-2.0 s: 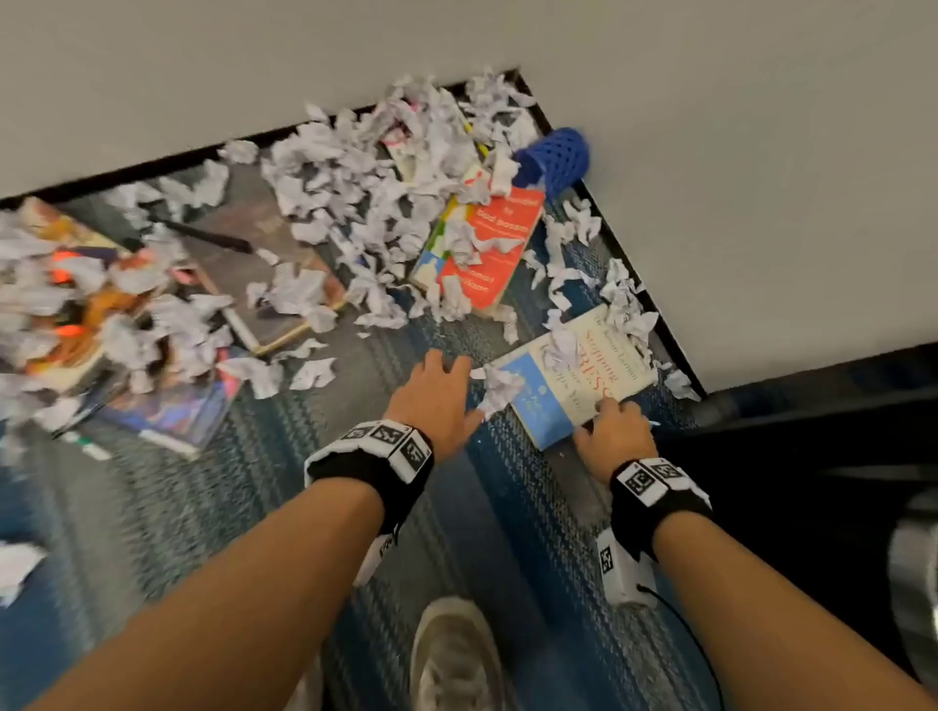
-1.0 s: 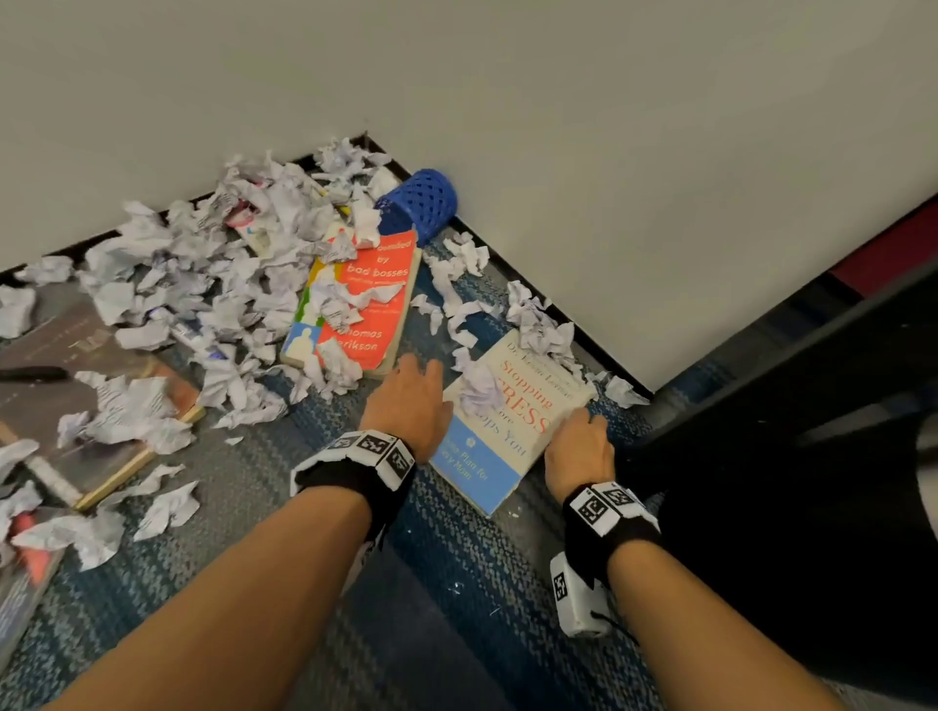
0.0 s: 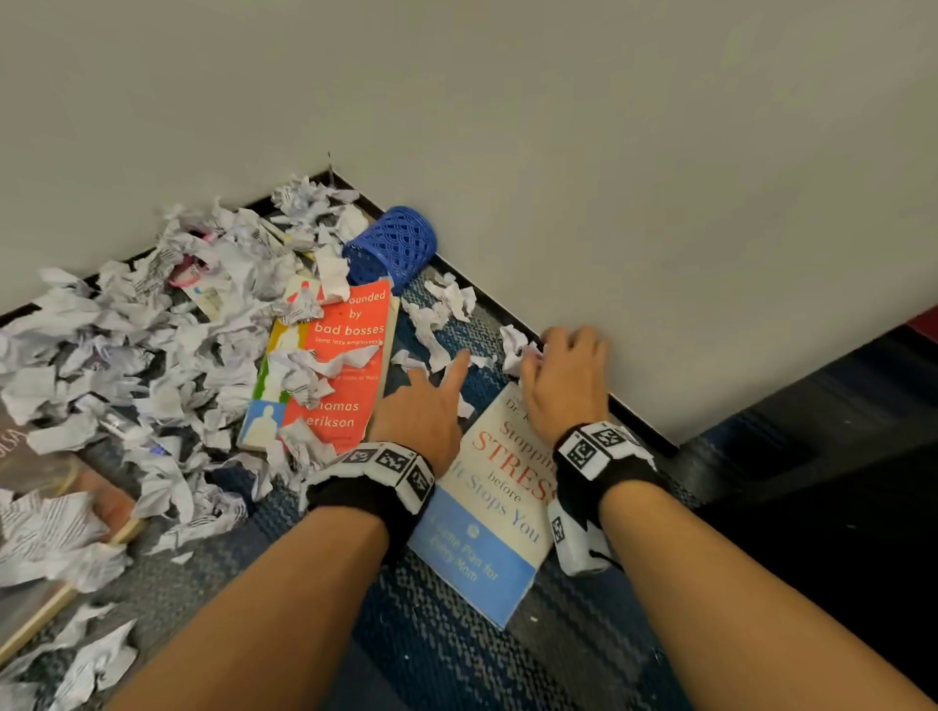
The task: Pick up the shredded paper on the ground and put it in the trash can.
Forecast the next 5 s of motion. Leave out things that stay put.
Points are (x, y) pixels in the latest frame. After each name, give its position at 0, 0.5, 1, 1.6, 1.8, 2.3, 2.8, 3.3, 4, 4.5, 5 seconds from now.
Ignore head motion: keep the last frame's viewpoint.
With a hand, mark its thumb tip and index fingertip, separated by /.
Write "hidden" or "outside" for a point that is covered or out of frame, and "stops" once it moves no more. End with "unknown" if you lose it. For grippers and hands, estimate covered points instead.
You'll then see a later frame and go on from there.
handful of crumpled white paper scraps: (506, 367) (488, 380) (474, 415) hidden hidden outside hidden hidden hidden hidden hidden
handful of crumpled white paper scraps: hidden hidden hidden hidden hidden hidden hidden hidden (319, 383) (350, 364) (399, 337)
left hand: (454, 412)/(463, 341) (419, 443)/(426, 420) (441, 427)/(418, 414) unknown
right hand: (533, 347)/(545, 347) (518, 372)/(529, 363) (499, 420)/(505, 416) outside unknown

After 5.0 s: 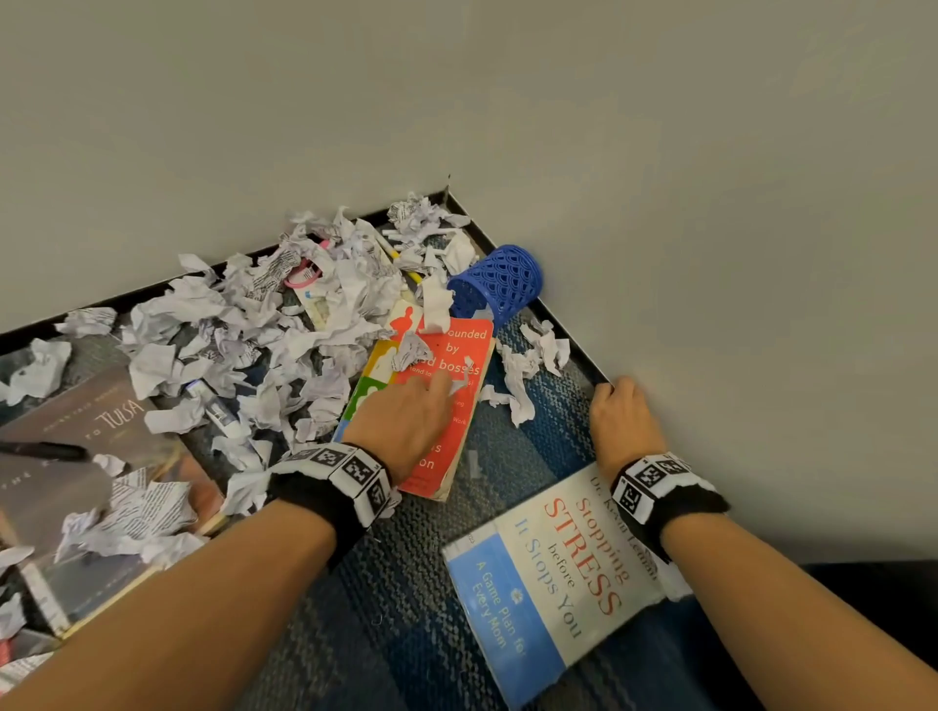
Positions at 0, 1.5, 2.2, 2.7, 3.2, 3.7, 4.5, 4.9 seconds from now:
handful of crumpled white paper scraps: (491, 384) (521, 359) (567, 380) (565, 422) (545, 355) (550, 359) (360, 493) (257, 490)
left hand: (447, 395)/(438, 394) (416, 378)/(414, 375) (469, 394)/(447, 359) (446, 404)/(436, 398) (484, 458)/(475, 442) (462, 442)/(454, 432) (241, 442)/(223, 441) (221, 487)/(230, 450)
right hand: (606, 418)/(598, 398) (510, 381)/(520, 343) (582, 356)/(569, 345) (558, 430)/(573, 418) (547, 359)/(547, 338) (538, 363)/(553, 371) (345, 508)/(367, 459) (240, 529)/(285, 469)

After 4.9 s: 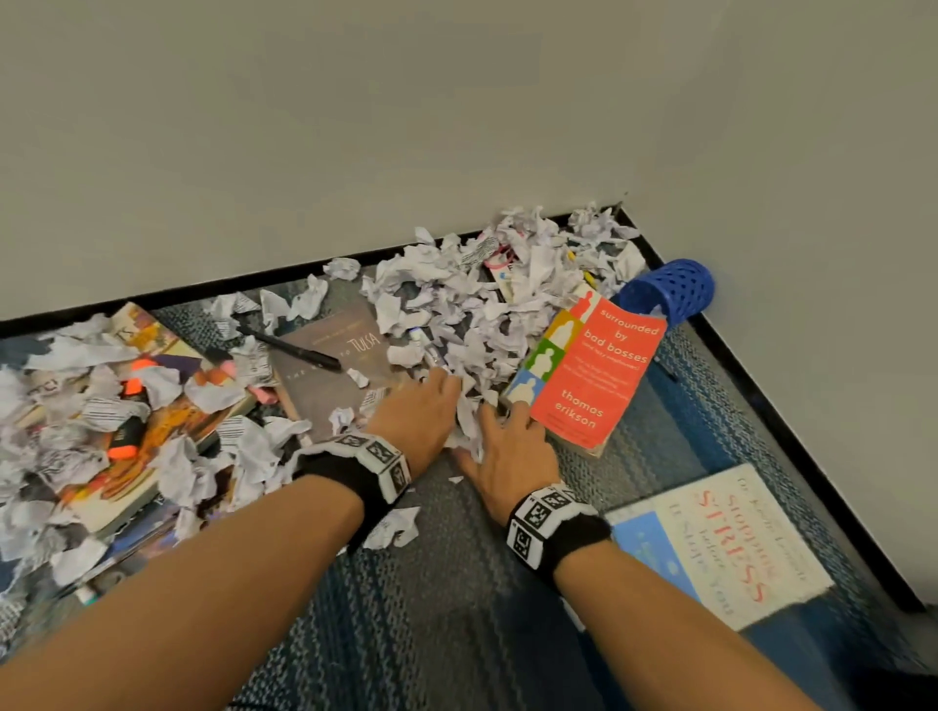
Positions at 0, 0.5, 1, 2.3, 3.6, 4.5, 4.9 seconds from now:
handful of crumpled white paper scraps: (467, 421) (584, 475) outside hidden hidden hidden hidden
handful of crumpled white paper scraps: hidden hidden hidden hidden (389, 482) (303, 440) (297, 440)
left hand: (446, 411)/(453, 385) (502, 424)/(517, 408) outside outside (356, 536)/(341, 504) (260, 507)/(230, 503) (285, 457)/(249, 424)
right hand: (454, 448)/(485, 411) (577, 483)/(585, 465) outside unknown

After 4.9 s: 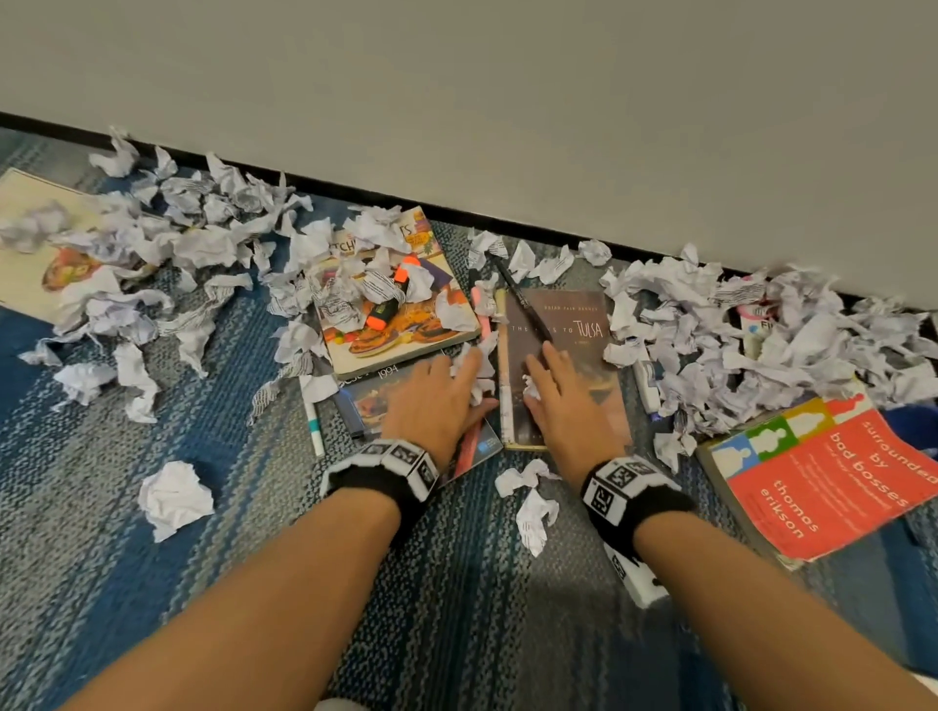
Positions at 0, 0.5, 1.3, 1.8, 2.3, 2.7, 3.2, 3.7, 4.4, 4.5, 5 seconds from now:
handful of crumpled white paper scraps: (501, 384) (519, 432) (488, 447) (551, 476) (705, 411) (692, 410) (871, 444) hidden hidden hidden hidden
left hand: (490, 393)/(472, 350) (523, 378)/(497, 368) (471, 452)/(470, 416) (506, 477)/(490, 446) (687, 435)/(714, 363) (676, 425)/(684, 392) (802, 431)/(830, 395) outside unknown
right hand: (531, 396)/(533, 357) (516, 479)/(533, 452) (626, 464)/(630, 450) (600, 481)/(604, 467) (705, 407)/(739, 344) (714, 412)/(707, 375) (899, 473)/(908, 441) unknown

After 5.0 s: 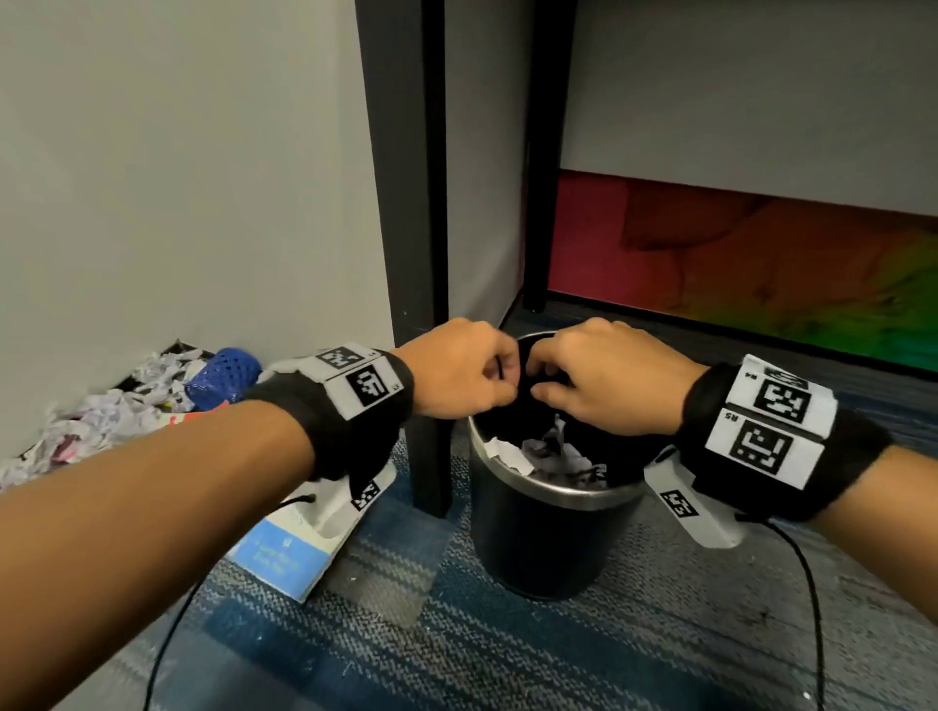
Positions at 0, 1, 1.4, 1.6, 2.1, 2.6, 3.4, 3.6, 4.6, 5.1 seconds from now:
blue mesh pen holder: (223, 378) (223, 378) (218, 379) (225, 378) (19, 420) (124, 373) (247, 371) stops
handful of crumpled white paper scraps: hidden (42, 437) (42, 437) (42, 437) (42, 437) (42, 437) (42, 437) (27, 452) (88, 414) (98, 415)
left hand: (509, 389)/(517, 392) (177, 439)/(185, 435) (64, 496)/(62, 495) (58, 497)/(55, 501) outside (40, 421)/(28, 444) (84, 509)/outside (85, 491)/outside (90, 452)/(55, 409) (78, 455)/(62, 445)
right hand: (527, 388)/(526, 379) (173, 391)/(202, 382) (202, 396)/(240, 387) (224, 388)/(239, 390) (39, 422)/(25, 404) (119, 361)/(136, 373) (63, 451)/(77, 392) (63, 461)/(63, 402) (154, 382)/(172, 349) (158, 401)/(171, 388)

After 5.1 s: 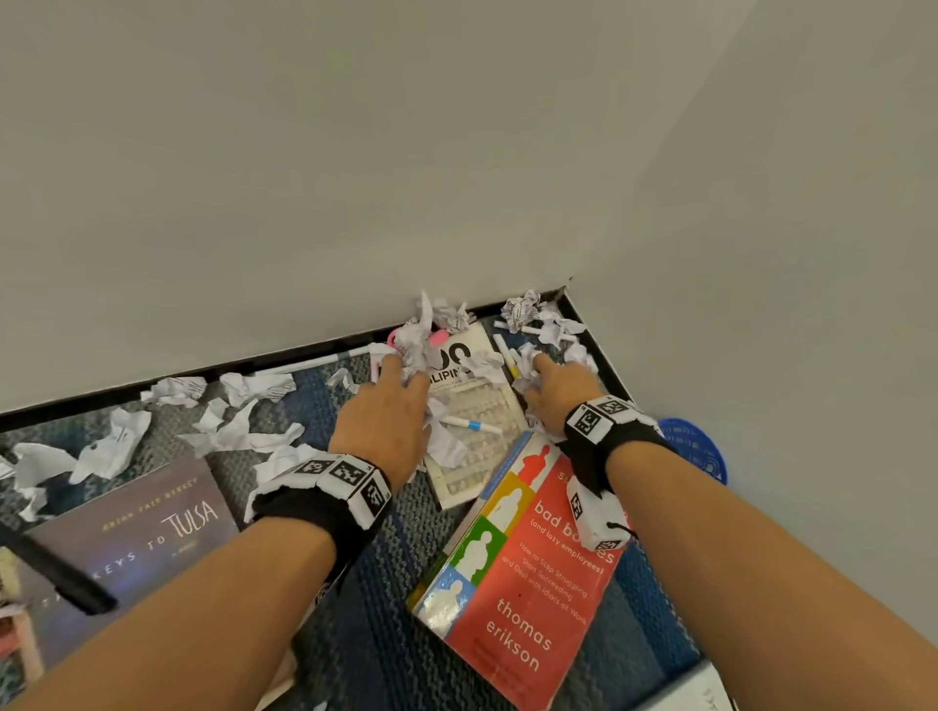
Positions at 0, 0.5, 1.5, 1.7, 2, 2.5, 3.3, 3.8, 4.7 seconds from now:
handful of crumpled white paper scraps: (469, 367) (669, 468) hidden hidden hidden hidden hidden hidden hidden
left hand: (427, 415)/(415, 377) (592, 489)/(573, 434) unknown
right hand: (524, 382)/(537, 365) (683, 452)/(690, 426) unknown

